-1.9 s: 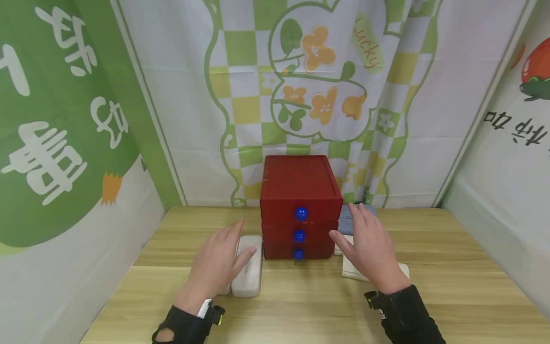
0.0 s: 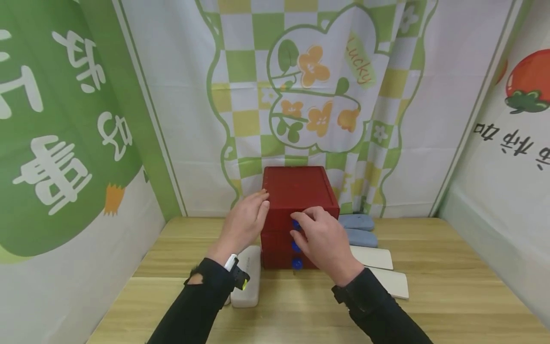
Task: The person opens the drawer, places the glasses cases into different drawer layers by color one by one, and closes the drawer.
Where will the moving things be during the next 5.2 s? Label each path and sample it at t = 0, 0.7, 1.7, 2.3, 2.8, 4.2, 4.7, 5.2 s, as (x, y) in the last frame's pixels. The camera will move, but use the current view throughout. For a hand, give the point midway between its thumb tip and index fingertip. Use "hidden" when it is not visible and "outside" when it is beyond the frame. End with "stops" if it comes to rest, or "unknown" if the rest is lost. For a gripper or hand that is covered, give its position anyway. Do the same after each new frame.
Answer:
red drawer with blue knob: (293, 217) (291, 219) (294, 224) (300, 230) (302, 236) (304, 259) (306, 266) (306, 270)
right hand: (285, 224) (285, 226) (287, 235) (288, 243) (289, 252) (290, 275) (290, 283) (289, 287)

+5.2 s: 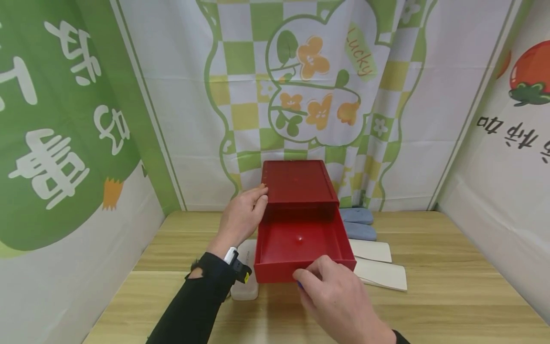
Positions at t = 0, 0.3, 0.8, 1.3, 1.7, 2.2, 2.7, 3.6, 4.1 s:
white glasses case: (377, 274) (377, 274) (377, 274) (377, 274) (377, 274) (377, 274) (363, 273) stops
right hand: (288, 281) (287, 282) (292, 270) (346, 219) (354, 232) (353, 262) (354, 267) stops

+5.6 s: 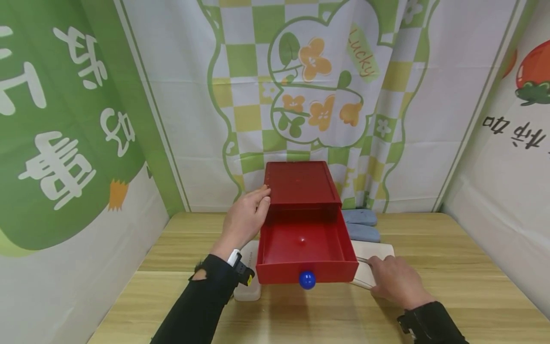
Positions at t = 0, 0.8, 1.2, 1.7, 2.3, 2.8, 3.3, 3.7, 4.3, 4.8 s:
white glasses case: (367, 275) (367, 276) (367, 278) (366, 280) (370, 273) (374, 252) (377, 232) (377, 221) (367, 208) (340, 207)
right hand: (361, 275) (361, 274) (361, 277) (359, 279) (361, 273) (369, 257) (376, 241) (377, 227) (368, 214) (342, 212)

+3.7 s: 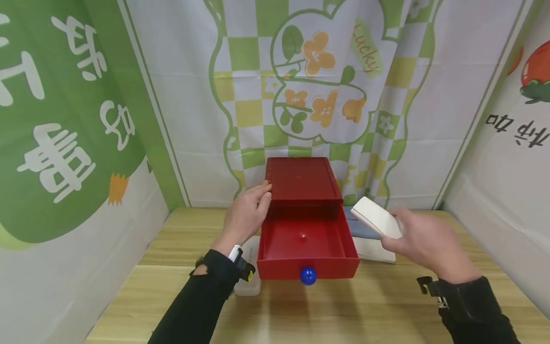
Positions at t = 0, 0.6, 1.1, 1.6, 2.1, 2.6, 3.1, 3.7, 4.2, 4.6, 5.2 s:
white glasses case: (379, 219) (369, 205) (343, 204) (318, 208) (306, 216) (300, 224) (295, 225) (293, 226) (292, 225) (292, 225) (293, 219)
right hand: (379, 225) (370, 212) (344, 209) (322, 211) (309, 218) (302, 226) (296, 227) (293, 229) (292, 227) (294, 227) (298, 225)

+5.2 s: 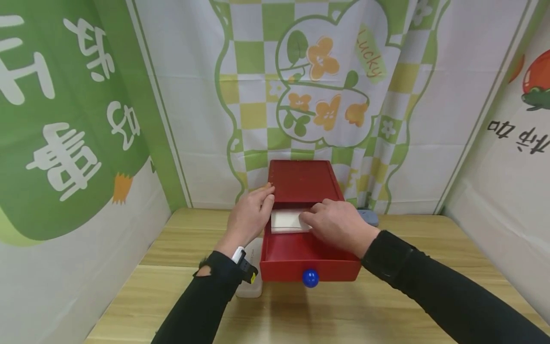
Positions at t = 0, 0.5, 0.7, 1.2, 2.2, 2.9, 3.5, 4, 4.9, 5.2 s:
right hand: (301, 227) (304, 224) (304, 227) (303, 230) (300, 228) (311, 205) (350, 185) (349, 204) (343, 233) (344, 240)

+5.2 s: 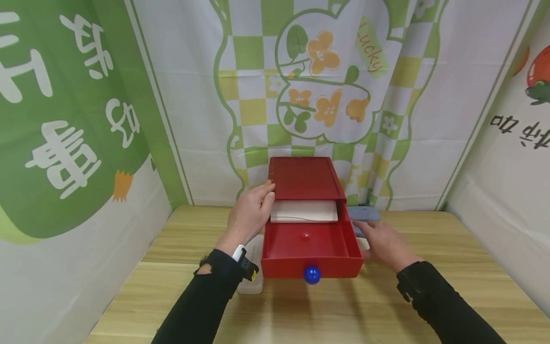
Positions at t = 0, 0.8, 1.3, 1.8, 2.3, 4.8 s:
right hand: (344, 237) (346, 240) (346, 246) (347, 249) stops

